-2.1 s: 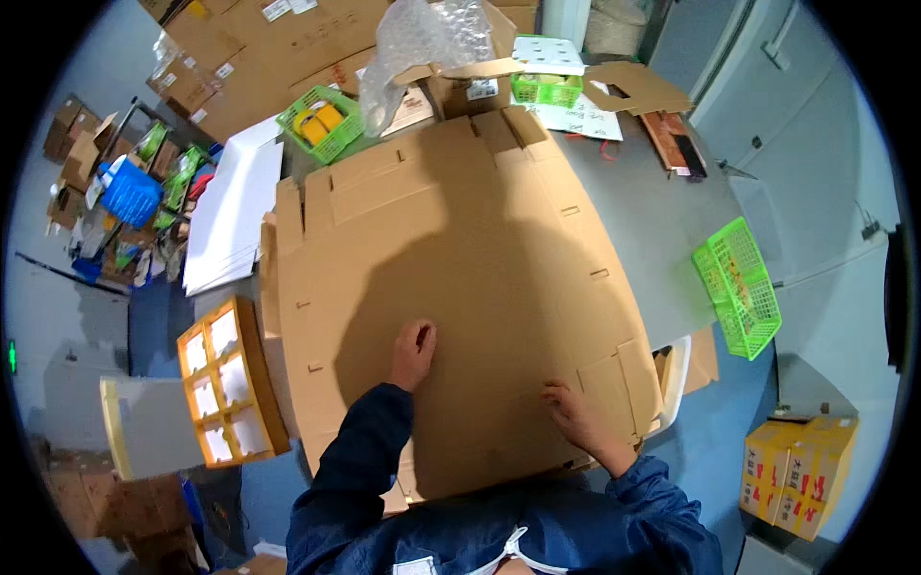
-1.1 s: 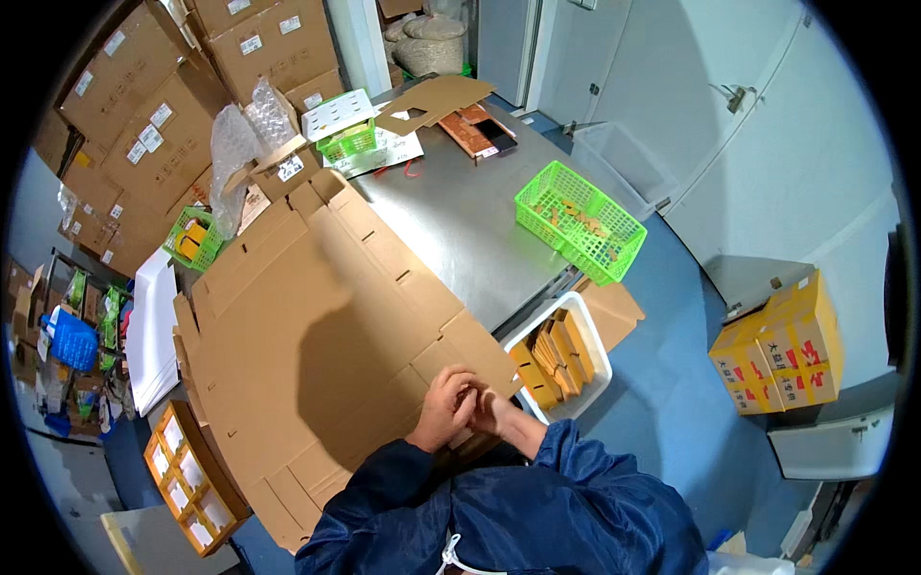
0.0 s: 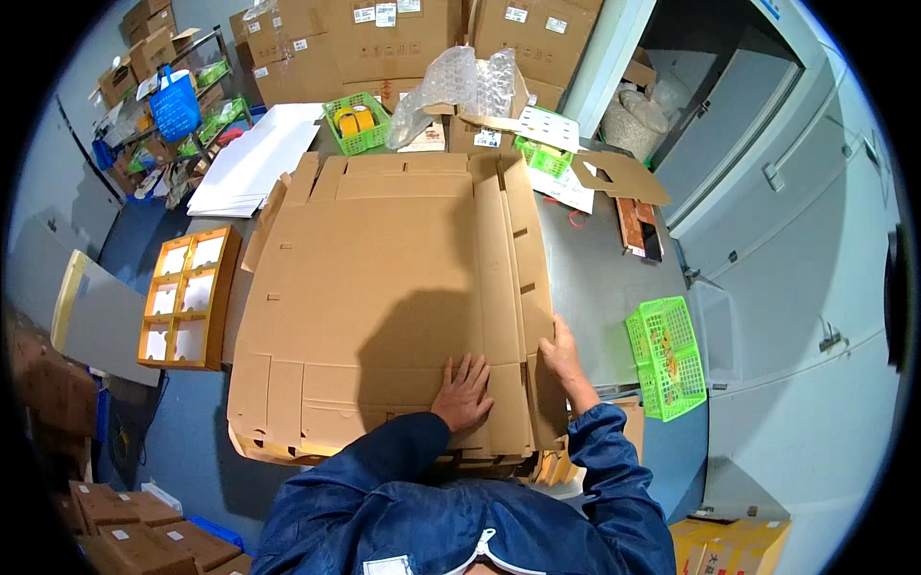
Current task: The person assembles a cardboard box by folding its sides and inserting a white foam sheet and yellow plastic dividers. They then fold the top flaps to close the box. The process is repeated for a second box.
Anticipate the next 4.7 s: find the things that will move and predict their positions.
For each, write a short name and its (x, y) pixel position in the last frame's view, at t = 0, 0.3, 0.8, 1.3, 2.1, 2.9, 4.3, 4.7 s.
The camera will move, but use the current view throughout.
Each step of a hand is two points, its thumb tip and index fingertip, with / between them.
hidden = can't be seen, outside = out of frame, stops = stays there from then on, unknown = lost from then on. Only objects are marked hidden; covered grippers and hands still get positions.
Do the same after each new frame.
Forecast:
yellow and brown cardboard box: (391, 299) (383, 297) (376, 296) (375, 313) (396, 305) stops
left hand: (491, 399)/(486, 366) (478, 327)/(493, 332) (467, 327)/(481, 330) (276, 316)/(265, 313) (310, 299)/(304, 305) (310, 333)/(318, 312) (299, 415)/(305, 413) (289, 421)/(304, 419)
right hand: (543, 340)/(548, 313) (497, 353)/(498, 314) (472, 304)/(478, 304) (499, 311)/(508, 301) (494, 310)/(506, 300) (488, 353)/(482, 331) (474, 391)/(481, 390) (473, 385)/(476, 389)

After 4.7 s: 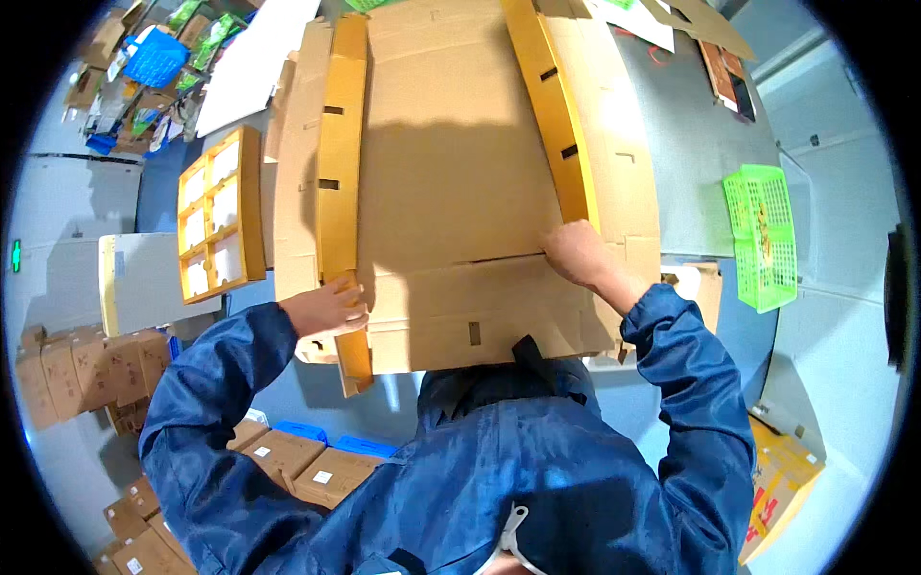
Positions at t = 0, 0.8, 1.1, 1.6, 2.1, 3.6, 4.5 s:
yellow and brown cardboard box: (458, 161) (454, 162) (452, 143) (444, 138) (441, 139) (438, 176) (456, 191)
left hand: (343, 321)/(360, 314) (393, 287)/(404, 270) (426, 261)/(422, 252) (437, 259)/(430, 250) (478, 256)/(476, 230) (414, 339)/(417, 300) (384, 330)/(402, 314)
right hand: (555, 249)/(558, 253) (546, 249)/(549, 250) (529, 244)/(527, 236) (502, 267)/(486, 256) (494, 282)/(478, 248) (566, 307)/(554, 281) (564, 305)/(550, 294)

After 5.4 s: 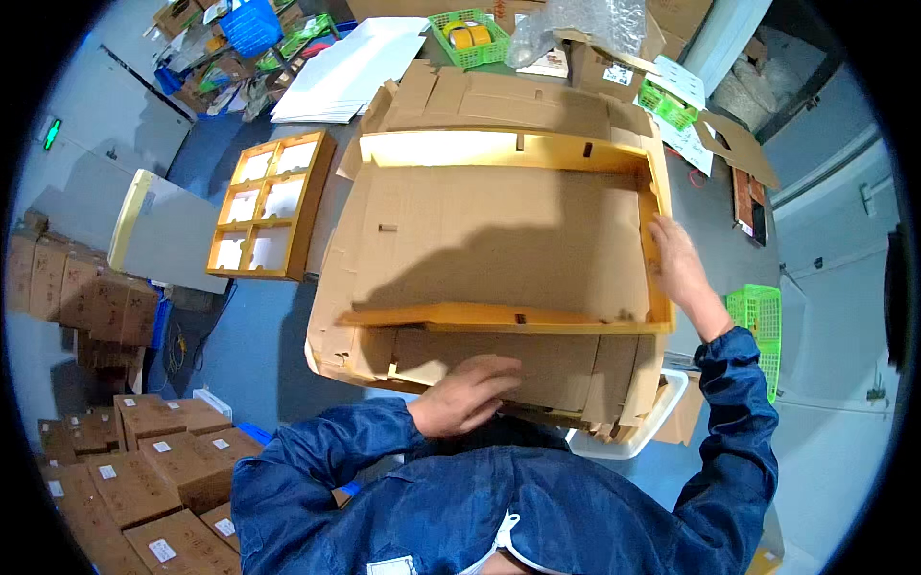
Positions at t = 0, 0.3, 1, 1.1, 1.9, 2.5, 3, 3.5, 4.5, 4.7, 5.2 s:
yellow and brown cardboard box: (504, 237) (508, 245) (528, 250) (522, 245) (527, 237) (533, 226) (536, 229) (538, 228) (512, 264) (508, 256) (505, 238)
left hand: (497, 406)/(517, 381) (351, 265)/(362, 236) (410, 366)/(406, 359) (413, 365)/(410, 359) (427, 364)/(441, 365) (482, 318)/(484, 309) (512, 333)/(510, 326) (509, 343)/(513, 324) (498, 349)/(498, 354) (432, 362)/(440, 338) (435, 352)/(447, 325)
right hand: (652, 262)/(650, 224) (553, 390)/(532, 368) (587, 338)/(589, 337) (580, 329)/(582, 331) (574, 326)/(576, 327) (547, 342)/(556, 334) (539, 341)/(550, 332) (539, 340)/(547, 330) (534, 373)/(530, 366) (535, 350)/(536, 348) (588, 365)/(588, 332)

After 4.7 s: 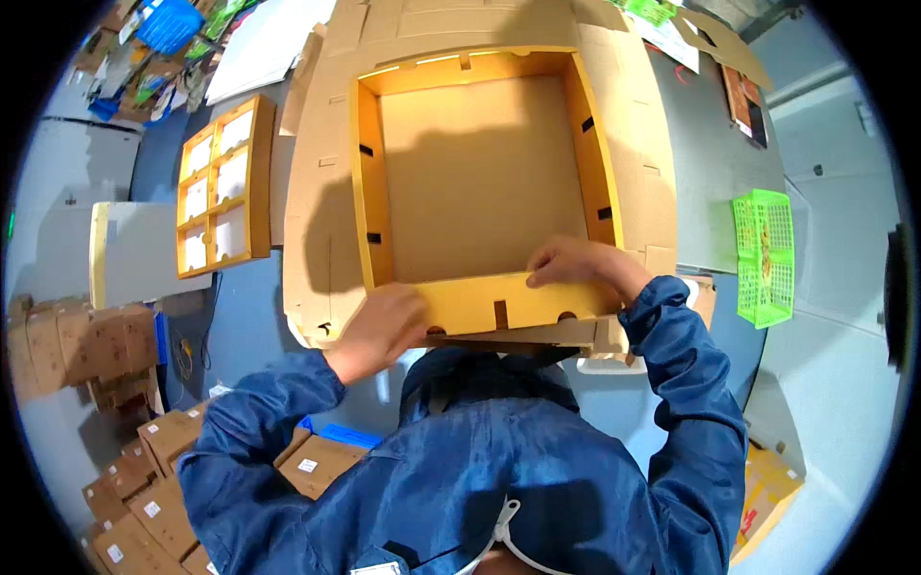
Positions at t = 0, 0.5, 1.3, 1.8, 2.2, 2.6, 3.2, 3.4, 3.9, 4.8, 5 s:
yellow and brown cardboard box: (482, 180) (477, 160) (479, 166) (473, 161) (470, 139) (478, 179) (503, 201) (493, 196) stops
left hand: (417, 316)/(420, 289) (420, 302)/(427, 271) (401, 292)/(410, 286) (446, 315)/(458, 290) (332, 176)/(292, 151) (327, 205)/(319, 191) (547, 188)/(552, 150) (557, 212)/(562, 175) (517, 184)/(521, 162) (285, 67)/(290, 65) (300, 65)/(301, 65)
right hand: (532, 283)/(533, 278) (595, 292)/(590, 255) (586, 280)/(588, 279) (602, 235)/(600, 221) (584, 237)/(613, 205) (580, 305)/(612, 273) (612, 361)/(620, 344) (649, 369)/(653, 357) (676, 309)/(675, 295) (482, 190)/(491, 160) (481, 192)/(488, 163)

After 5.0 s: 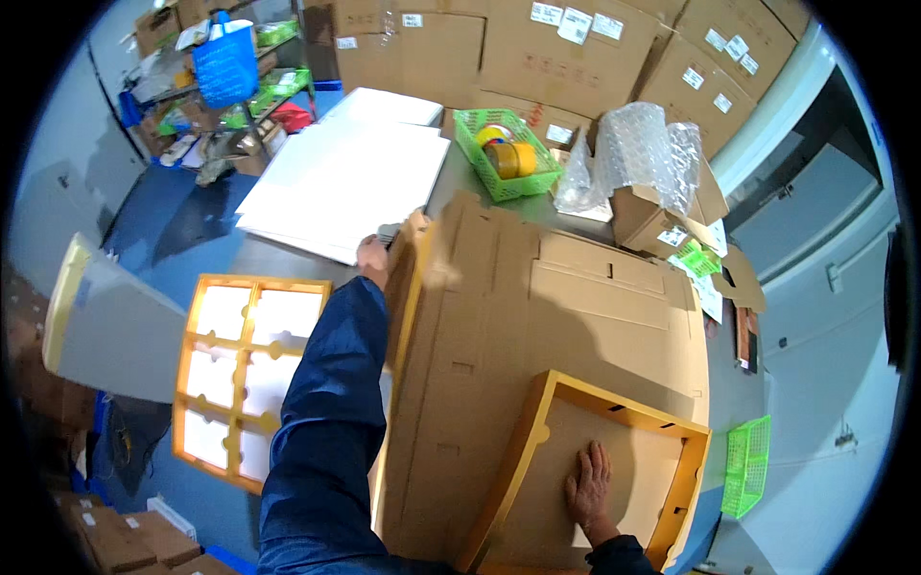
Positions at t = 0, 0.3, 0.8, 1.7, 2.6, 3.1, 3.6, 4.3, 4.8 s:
white foam sheet: (345, 184) (345, 184) (363, 180) (363, 190) (599, 463) (563, 447) (597, 441) (749, 559) (824, 423)
left hand: (376, 239)/(374, 237) (401, 241)/(393, 241) (383, 215)/(391, 216) (404, 212)/(397, 205) (397, 515)/(432, 521) (404, 459)/(409, 437) (500, 458)/(469, 435) outside (742, 558)/(731, 466)
right hand: (571, 479)/(582, 454) (573, 492)/(585, 466) (574, 489)/(587, 464) (574, 496)/(589, 471) (651, 484)/(643, 472) (668, 513)/(657, 502) (681, 492)/(655, 481) unknown

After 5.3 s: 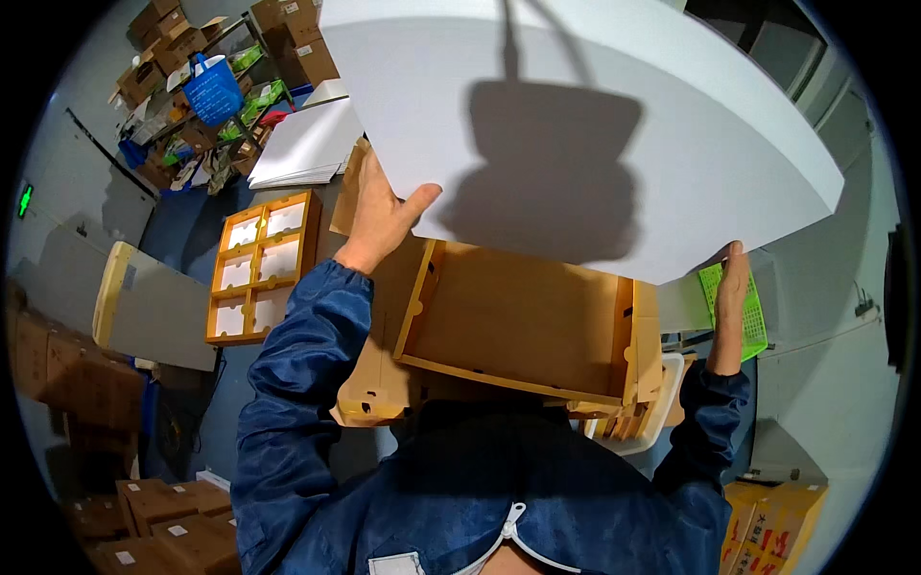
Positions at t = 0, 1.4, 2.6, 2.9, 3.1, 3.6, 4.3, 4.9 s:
white foam sheet: (583, 137) (546, 268) (532, 305) (537, 308) (537, 309) (543, 309) (529, 312) (533, 301)
left hand: (440, 188)/(422, 161) (492, 172)/(487, 154) (482, 203)/(476, 207) (478, 212)/(478, 205) (478, 214)/(477, 206) (489, 228)/(485, 207) (512, 268)/(516, 240) (503, 297)/(514, 271)
right hand: (736, 247)/(727, 244) (631, 288)/(639, 298) (629, 243)/(633, 251) (629, 247)/(632, 245) (636, 247)/(637, 255) (644, 269)/(653, 260) (589, 282)/(606, 257) (559, 294)/(576, 270)

